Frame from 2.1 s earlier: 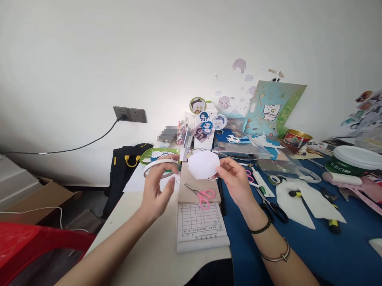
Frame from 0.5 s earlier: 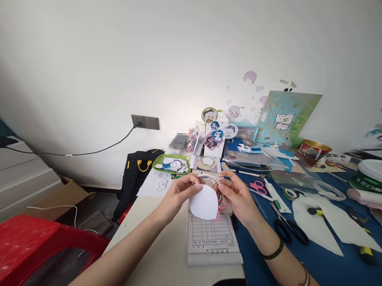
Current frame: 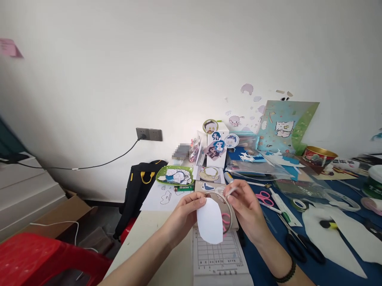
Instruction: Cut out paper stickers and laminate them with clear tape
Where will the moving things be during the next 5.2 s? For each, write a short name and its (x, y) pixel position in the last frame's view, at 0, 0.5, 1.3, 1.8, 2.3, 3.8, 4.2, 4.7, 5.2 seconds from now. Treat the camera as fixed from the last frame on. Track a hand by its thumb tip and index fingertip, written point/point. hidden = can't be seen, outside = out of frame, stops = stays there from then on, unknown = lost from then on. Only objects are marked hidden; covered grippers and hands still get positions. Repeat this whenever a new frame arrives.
white oval paper cutout: (210, 220) (209, 214) (209, 211) (211, 215) (204, 212) (200, 202) (201, 207) stops
thin roll of tape: (217, 211) (214, 206) (229, 211) (227, 209) (224, 208) (231, 224) (225, 233) stops
left hand: (207, 198)/(203, 209) (204, 194)/(202, 204) (205, 193)/(200, 200) (212, 201)/(210, 206) (210, 200)/(208, 204) (200, 189)/(199, 196) (203, 193)/(198, 202) stops
right hand: (230, 195)/(231, 188) (223, 195)/(222, 195) (221, 193)/(223, 197) (217, 200)/(224, 201) (215, 206)/(224, 206) (226, 198)/(227, 207) (217, 205)/(219, 213) (214, 206)/(216, 213) (214, 206)/(216, 213)

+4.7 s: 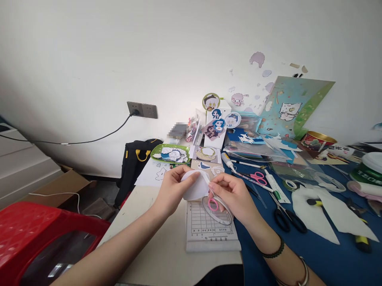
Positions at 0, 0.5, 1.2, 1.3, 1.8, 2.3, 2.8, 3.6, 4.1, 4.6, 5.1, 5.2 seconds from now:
white oval paper cutout: (195, 185) (195, 186) (198, 186) (197, 187) (195, 188) (196, 188) (198, 204) (194, 210) (197, 189) (193, 178) (193, 180) (195, 183)
thin roll of tape: (217, 208) (218, 208) (220, 208) (220, 208) (219, 208) (221, 207) (219, 181) (205, 187) (202, 179) (195, 172) (196, 172) (199, 174)
small pink-handled scissors: (213, 203) (213, 203) (213, 203) (213, 203) (213, 203) (213, 203) (213, 203) (213, 203) (213, 203) (214, 196) (236, 189) (239, 195)
left hand: (199, 172)/(193, 181) (200, 173)/(193, 181) (201, 174)/(199, 178) (202, 175)/(202, 177) (206, 177)/(204, 184) (203, 176)/(202, 181) (201, 174)/(204, 182) (201, 211)/(205, 209) (205, 186)/(205, 192) (204, 179)/(200, 181) (205, 184)/(200, 181) (206, 187)/(200, 183)
right hand: (209, 183)/(211, 190) (208, 183)/(210, 190) (209, 182)/(211, 189) (209, 182)/(211, 189) (207, 183)/(211, 191) (209, 185)/(210, 190) (217, 198)/(209, 199) (210, 204)/(204, 206) (211, 187)/(220, 158) (216, 201)/(212, 196) (230, 200)/(227, 192) (233, 210)/(230, 203)

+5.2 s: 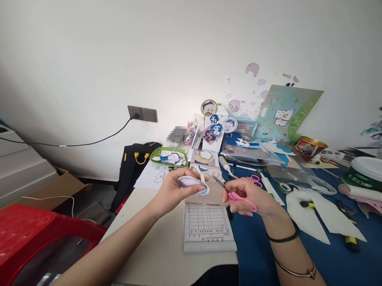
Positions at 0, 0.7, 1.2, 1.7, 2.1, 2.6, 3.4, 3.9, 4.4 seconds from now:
white oval paper cutout: (193, 184) (196, 193) (197, 194) (197, 193) (196, 192) (188, 182) (197, 203) (195, 183) (200, 181)
thin roll of tape: (197, 176) (202, 182) (202, 183) (201, 183) hidden hidden (210, 191) (217, 192) (219, 192)
small pink-handled scissors: (234, 195) (230, 201) (229, 202) (230, 201) (230, 193) (222, 188) (211, 201) stops
left hand: (203, 188)/(198, 185) (207, 192)/(200, 191) (207, 193)/(200, 191) (208, 194)/(210, 178) (208, 196)/(209, 171) (198, 183)/(197, 159) (209, 209)/(215, 178) (201, 178)/(204, 165) (192, 167)/(205, 178)
right hand: (228, 210)/(226, 204) (223, 213)/(218, 213) (220, 211)/(217, 215) (220, 213)/(219, 212) (223, 207)/(217, 197) (212, 191)/(215, 189) (211, 181)/(210, 183) (213, 188)/(218, 181) (214, 179)/(222, 181)

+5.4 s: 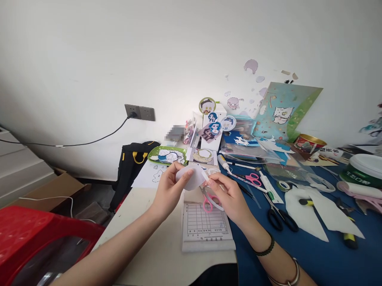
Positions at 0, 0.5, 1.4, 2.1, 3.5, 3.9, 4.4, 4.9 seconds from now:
white oval paper cutout: (191, 177) (192, 179) (193, 182) (192, 187) (198, 204) (196, 185) (190, 179) (197, 194)
thin roll of tape: (214, 196) (216, 195) (217, 195) (214, 196) (215, 196) (197, 181) (178, 166) (202, 185)
small pink-handled scissors: (208, 203) (208, 203) (208, 203) (208, 203) (208, 203) (211, 199) (221, 218) (231, 196)
left hand: (191, 169)/(185, 178) (192, 172)/(185, 180) (194, 173)/(187, 180) (203, 182)/(201, 185) (204, 192)/(203, 201) (200, 178)/(203, 181) (191, 172)/(183, 171) (202, 189)/(197, 190)
right hand: (209, 180)/(205, 187) (209, 180)/(205, 188) (209, 180)/(207, 188) (209, 186)/(207, 193) (208, 193)/(198, 184) (213, 198)/(206, 199) (227, 224)/(219, 221) (223, 209)/(223, 210)

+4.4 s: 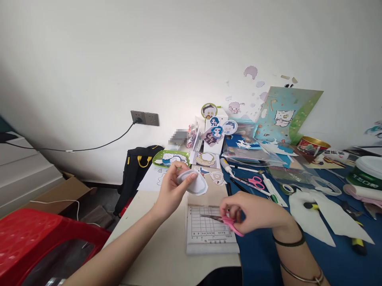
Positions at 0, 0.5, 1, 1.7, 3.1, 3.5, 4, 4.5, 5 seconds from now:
white oval paper cutout: (193, 182) (200, 196) (200, 204) (198, 205) (196, 231) (191, 217) (193, 200) (201, 199) (189, 195)
thin roll of tape: (182, 169) (205, 188) (206, 186) (207, 187) (216, 204) (214, 206) (215, 174) (222, 175) (214, 171)
small pink-handled scissors: (224, 221) (234, 199) (234, 206) (232, 206) (234, 175) (232, 174) (213, 199) stops
left hand: (195, 175)/(187, 174) (206, 191)/(200, 192) (211, 199)/(202, 198) (211, 199)/(204, 194) (214, 231)/(216, 231) (208, 220)/(210, 221) (201, 190)/(202, 192) (208, 184)/(211, 190) (203, 181)/(204, 184)
right hand: (231, 226)/(223, 224) (225, 211)/(226, 212) (227, 218)/(225, 220) (224, 218)/(224, 220) (225, 179)/(224, 170) (224, 179)/(226, 173) (209, 205)/(208, 197) (221, 177)/(233, 178) (219, 182)/(206, 184)

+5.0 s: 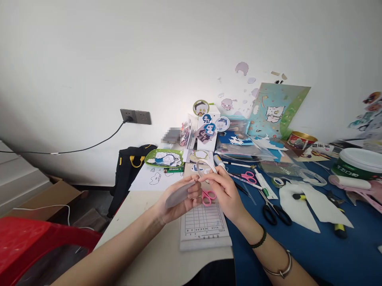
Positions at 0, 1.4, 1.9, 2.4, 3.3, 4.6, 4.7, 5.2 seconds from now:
white oval paper cutout: (180, 194) (175, 170) (192, 183) (193, 187) (192, 189) (193, 202) (190, 206) (187, 213)
thin roll of tape: (206, 169) (216, 174) (211, 200) (213, 203) (211, 203) (211, 179) (210, 180) (203, 186)
left hand: (195, 179)/(196, 182) (168, 163)/(167, 164) (194, 175)/(196, 177) (197, 177)/(203, 180) (197, 179)/(197, 180) (197, 187)/(200, 189) (195, 201)/(200, 200) (198, 210)/(199, 211)
right hand: (211, 179)/(198, 182) (216, 175)/(212, 175) (203, 184)/(201, 186) (204, 181)/(204, 184) (201, 185)/(201, 183) (209, 199)/(210, 209) (208, 202)/(207, 215) (202, 206)/(196, 213)

